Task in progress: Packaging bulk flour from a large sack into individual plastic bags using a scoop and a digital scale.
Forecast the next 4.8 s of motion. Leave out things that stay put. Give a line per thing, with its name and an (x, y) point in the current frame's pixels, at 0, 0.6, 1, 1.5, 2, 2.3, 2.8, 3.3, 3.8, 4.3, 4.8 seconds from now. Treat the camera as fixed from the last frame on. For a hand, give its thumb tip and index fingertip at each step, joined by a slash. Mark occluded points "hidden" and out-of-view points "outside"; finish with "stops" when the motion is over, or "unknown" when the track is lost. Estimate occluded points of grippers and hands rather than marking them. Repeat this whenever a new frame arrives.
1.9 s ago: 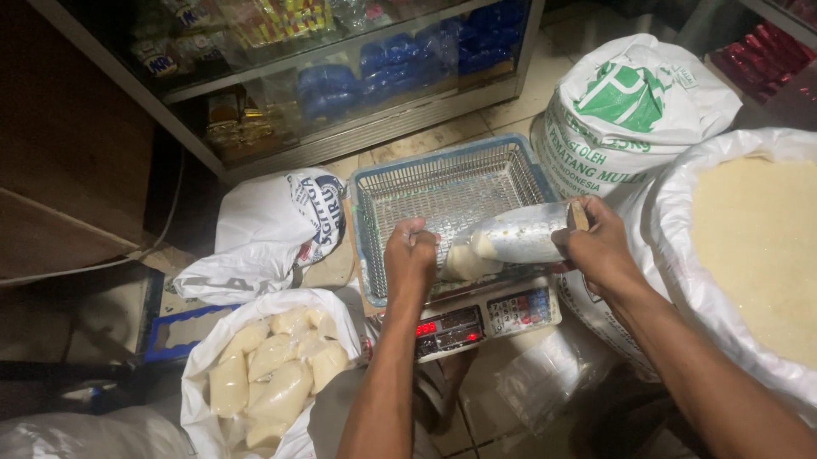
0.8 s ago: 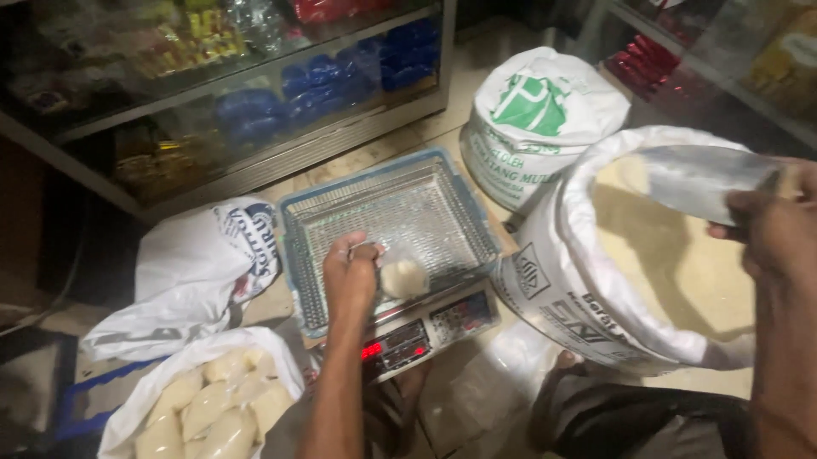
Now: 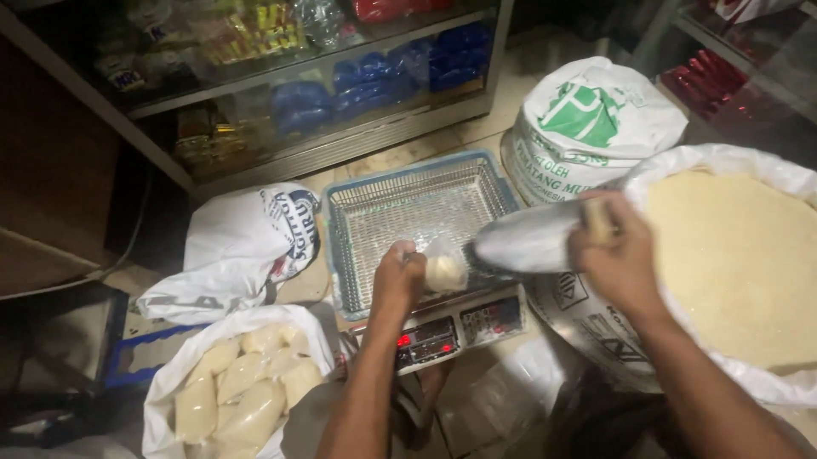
metal scoop with wooden handle: (530, 241) (449, 260) (475, 250) (487, 248) (496, 251) (551, 237) (798, 229) (708, 260) (722, 260) stops
left hand: (421, 259)/(418, 244) (425, 269)/(422, 259) (424, 255)/(418, 242) (406, 251)/(399, 238) (404, 250)/(397, 237) (406, 250)/(399, 232) (402, 238)/(398, 225) (397, 241)/(396, 228) (448, 247)/(413, 237) (441, 259)/(434, 256) (429, 255)/(412, 235)
right hand: (578, 237)/(575, 200) (473, 242)/(465, 228) (507, 247)/(504, 218) (518, 246)/(523, 219) (525, 250)/(532, 226) (587, 239)/(596, 211) outside (717, 267)/(733, 231) (532, 239)/(525, 216) (445, 265)/(439, 245) (452, 255)/(441, 240)

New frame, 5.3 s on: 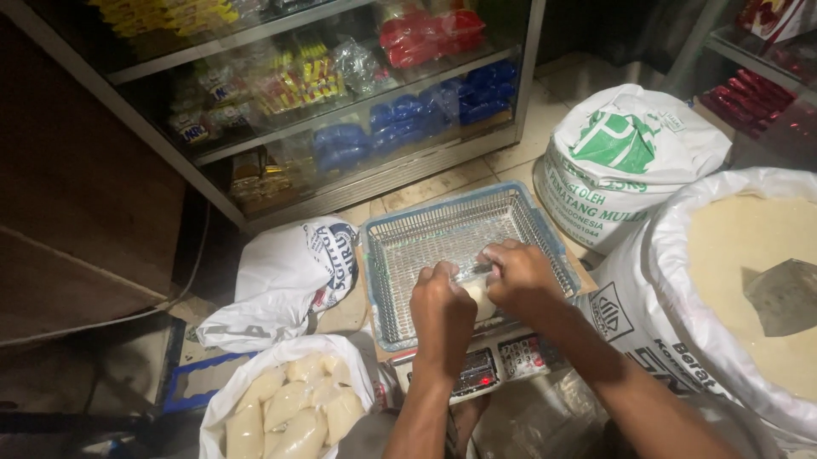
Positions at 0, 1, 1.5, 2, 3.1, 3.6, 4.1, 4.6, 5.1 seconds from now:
small clear plastic bag: (476, 296) (475, 290) (475, 296) (481, 276) (462, 279) (459, 284) (441, 296) (450, 288) (453, 289)
left hand: (448, 286)/(458, 270) (451, 281)/(460, 282) (474, 293)/(448, 258) (507, 293)/(498, 282) (429, 244)/(441, 270) (419, 244)/(428, 271) (407, 255)/(415, 276) (408, 255)/(412, 269) (425, 257)/(432, 254)
right hand: (486, 272)/(481, 264) (513, 278)/(495, 236) (479, 294)/(470, 282) (478, 263)/(471, 259) (478, 309)/(463, 311) (466, 319)/(474, 274) (462, 354)/(460, 281) (520, 265)/(454, 294) (463, 342)/(482, 272)

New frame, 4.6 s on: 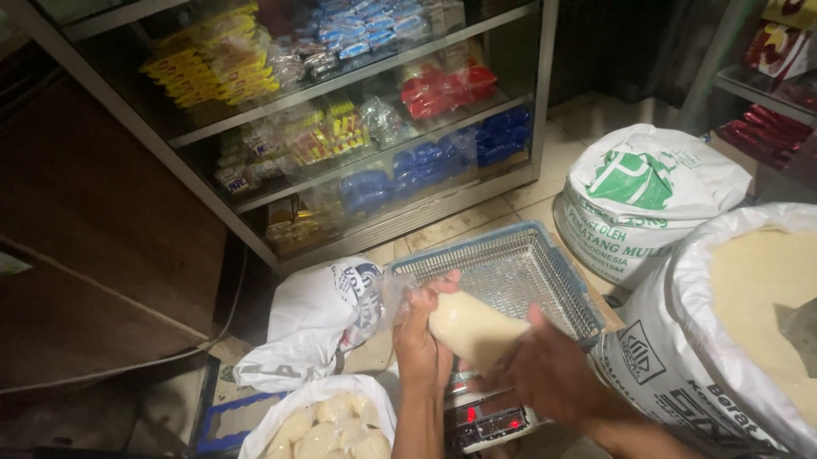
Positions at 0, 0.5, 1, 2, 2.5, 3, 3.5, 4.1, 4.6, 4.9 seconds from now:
small clear plastic bag: (470, 328) (473, 329) (477, 333) (545, 351) (513, 367) (446, 435) (525, 337) (505, 335) (517, 311) (501, 302)
left hand: (429, 297)/(433, 310) (445, 299)/(451, 295) (450, 306)/(453, 299) (529, 370)/(542, 363) (493, 369)/(506, 355) (477, 402)/(465, 409) (492, 342)/(511, 340) (491, 295)/(500, 294) (497, 283)/(506, 272) (492, 285)/(498, 272)
right hand: (536, 305)/(474, 334) (484, 382)/(501, 312) (478, 369)/(481, 336) (581, 315)/(580, 330) (526, 361)/(511, 361) (518, 383)/(504, 363) (501, 410)/(488, 406) (513, 296)/(515, 297) (508, 283)/(504, 272) (497, 289)/(496, 289)

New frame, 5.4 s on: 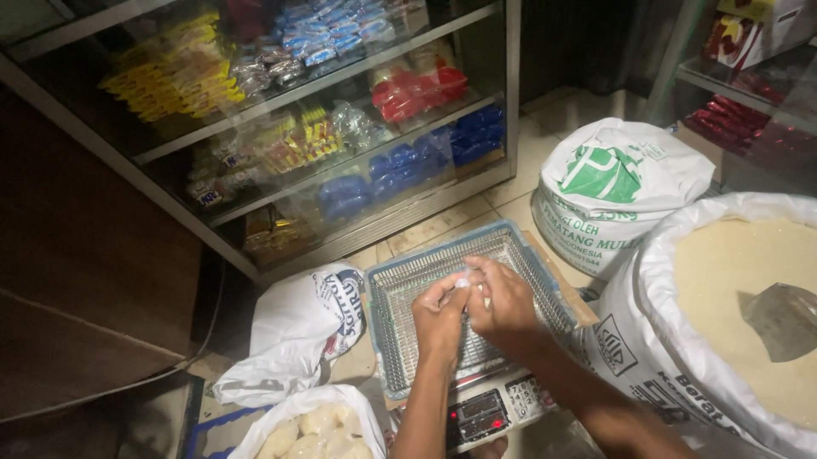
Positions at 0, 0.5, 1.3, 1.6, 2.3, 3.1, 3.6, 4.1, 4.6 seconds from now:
small clear plastic bag: (477, 300) (466, 304) (471, 321) (468, 310) (492, 420) outside outside outside outside
left hand: (467, 291)/(464, 272) (469, 288)/(453, 268) (462, 302)/(469, 294) (464, 290)/(474, 297) (490, 358)/(499, 352) (308, 442)/(302, 436) outside/(270, 442) (280, 451)/(270, 454) outside/(474, 437)
right hand: (471, 284)/(463, 262) (472, 287)/(483, 264) (472, 301)/(476, 318) (466, 286)/(464, 296) (489, 308)/(480, 305) outside outside outside (630, 457)/(633, 456)

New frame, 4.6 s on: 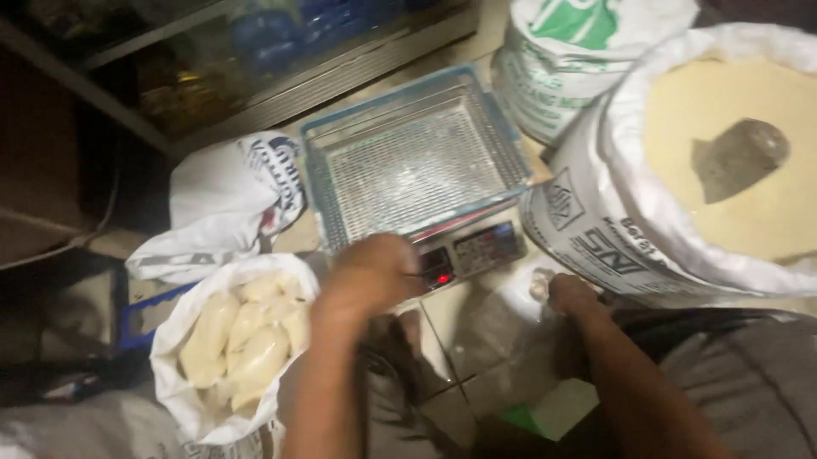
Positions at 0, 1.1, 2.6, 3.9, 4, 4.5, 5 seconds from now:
small clear plastic bag: hidden (534, 313) (704, 77) (781, 95) (771, 93) (766, 91) (748, 84)
left hand: (410, 303)/(412, 274) (586, 181)/(573, 176) (709, 46)/(696, 72) (789, 82)/(796, 73) (768, 78)/(781, 70) (741, 54)/(744, 88) (741, 68)/(713, 61)
right hand: (553, 299)/(556, 299) (565, 282)/(563, 275) (724, 72)/(721, 65) (811, 98)/(796, 79) (794, 97)/(774, 87) (768, 103)/(772, 81) (791, 103)/(785, 98)

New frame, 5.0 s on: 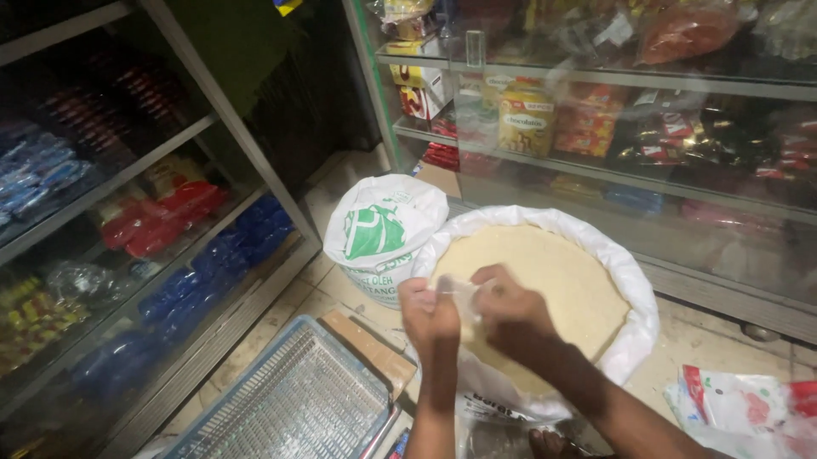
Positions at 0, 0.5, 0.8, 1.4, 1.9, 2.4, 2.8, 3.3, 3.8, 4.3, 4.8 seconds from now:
metal scoop with wooden handle: hidden (511, 302) (527, 295) (512, 299) (494, 311) (536, 290) (559, 263) (547, 265) (546, 258) (544, 246) (543, 228)
small clear plastic bag: (457, 297) (450, 284) (425, 280) (424, 277) (436, 275) (465, 280) (491, 283) (495, 276) (496, 272) (497, 267) (509, 274)
left hand: (449, 285)/(433, 285) (431, 280)/(430, 273) (393, 285)/(401, 277) (402, 287)/(403, 284) (416, 273)/(417, 280) (446, 267)/(446, 283) (470, 277)/(467, 279) (496, 263)/(488, 272) (501, 265)/(503, 276) (499, 259)/(504, 267) (494, 265)/(499, 271)
right hand: (486, 302)/(477, 307) (495, 288)/(497, 274) (547, 283)/(553, 279) (523, 295)/(530, 290) (493, 308)/(497, 304) (577, 281)/(581, 269) (607, 260)/(620, 253) (594, 256)/(604, 249) (592, 241)/(608, 233) (581, 228)/(596, 216) (580, 192)/(580, 187)

